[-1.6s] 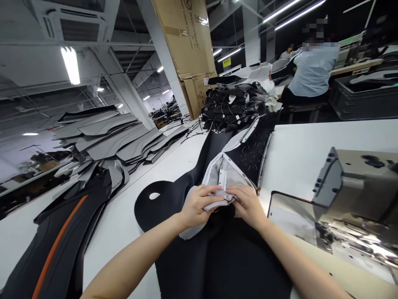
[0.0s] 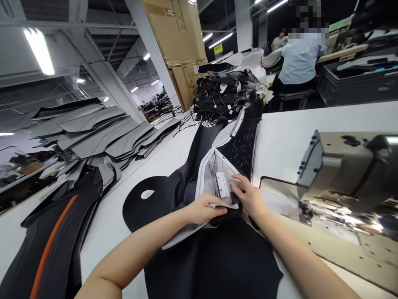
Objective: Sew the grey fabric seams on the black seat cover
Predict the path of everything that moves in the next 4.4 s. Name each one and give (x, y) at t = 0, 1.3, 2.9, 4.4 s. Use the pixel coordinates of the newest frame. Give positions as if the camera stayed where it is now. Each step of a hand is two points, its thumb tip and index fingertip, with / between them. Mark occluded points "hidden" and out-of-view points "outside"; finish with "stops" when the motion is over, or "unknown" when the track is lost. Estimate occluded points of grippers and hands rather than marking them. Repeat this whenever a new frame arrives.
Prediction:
black seat cover with grey lining and orange stripe: (211, 191) (214, 187) (242, 189) (238, 191)
left hand: (227, 209)/(233, 208) (246, 227)/(256, 227) (298, 222)/(305, 223) (298, 221)/(303, 221)
right hand: (233, 183)/(231, 178) (264, 247)/(253, 236) (321, 260)/(302, 236) (353, 270)/(312, 245)

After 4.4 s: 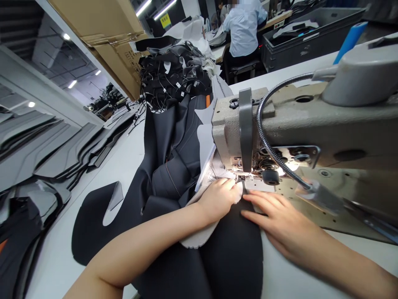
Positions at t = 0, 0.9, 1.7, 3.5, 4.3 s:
black seat cover with grey lining and orange stripe: (180, 183) (179, 181) (182, 182) (182, 170) (187, 161)
left hand: (233, 193)/(237, 191) (235, 192)/(237, 193) (240, 190)/(239, 189) (224, 210)/(238, 184) (228, 212)/(239, 186)
right hand: (267, 220)/(241, 211) (251, 225)/(234, 218) (257, 219)/(236, 213) (217, 271)/(206, 257) (211, 256)/(213, 229)

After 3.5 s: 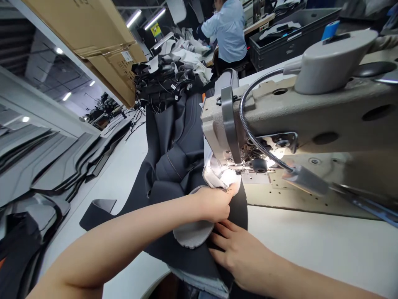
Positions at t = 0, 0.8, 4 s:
black seat cover with grey lining and orange stripe: (180, 170) (184, 161) (155, 195)
left hand: (224, 206)/(235, 180) (227, 207)/(236, 182) (245, 201)/(250, 201)
right hand: (220, 266)/(209, 254) (214, 252)/(213, 226) (246, 214)/(230, 216)

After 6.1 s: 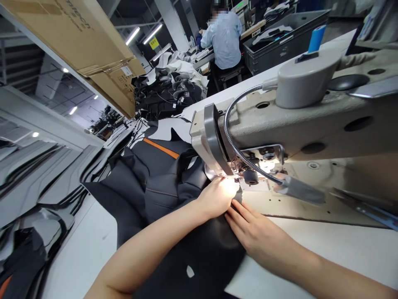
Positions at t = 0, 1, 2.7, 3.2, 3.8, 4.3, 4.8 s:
black seat cover with grey lining and orange stripe: (168, 195) (168, 199) hidden hidden (163, 206) (164, 196) (165, 192)
left hand: (233, 191)/(235, 193) (237, 228)/(227, 227) unknown

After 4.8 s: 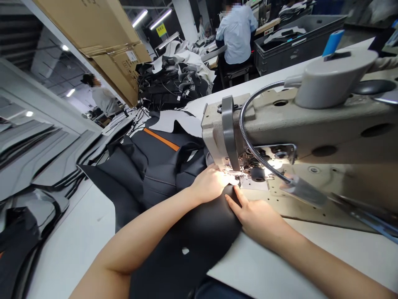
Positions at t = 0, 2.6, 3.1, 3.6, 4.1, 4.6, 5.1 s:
black seat cover with grey lining and orange stripe: (165, 183) (145, 210) (48, 251) (113, 247) (137, 233) (142, 234) (145, 233)
left hand: (230, 182)/(236, 182) (159, 158)/(166, 156) (117, 274)/(123, 280) (222, 228)/(223, 227) (213, 187)/(223, 177) unknown

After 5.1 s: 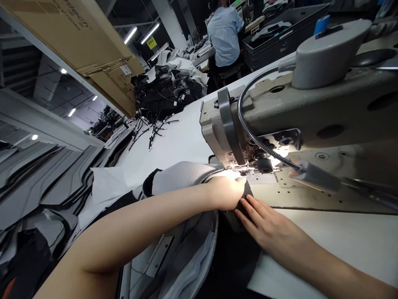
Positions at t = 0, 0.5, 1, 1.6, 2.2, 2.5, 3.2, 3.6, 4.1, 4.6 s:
black seat cover with grey lining and orange stripe: (155, 241) (158, 237) (158, 239) (148, 257) (149, 257) (152, 254) (166, 236) (170, 223) stops
right hand: (251, 229)/(236, 210) (241, 247)/(226, 230) (238, 245)/(229, 226) (212, 297)/(206, 273) (233, 292)/(222, 271) (240, 291)/(224, 272) (247, 248)/(231, 232) (256, 219)/(234, 210) (263, 187)/(250, 179) (262, 191)/(251, 184)

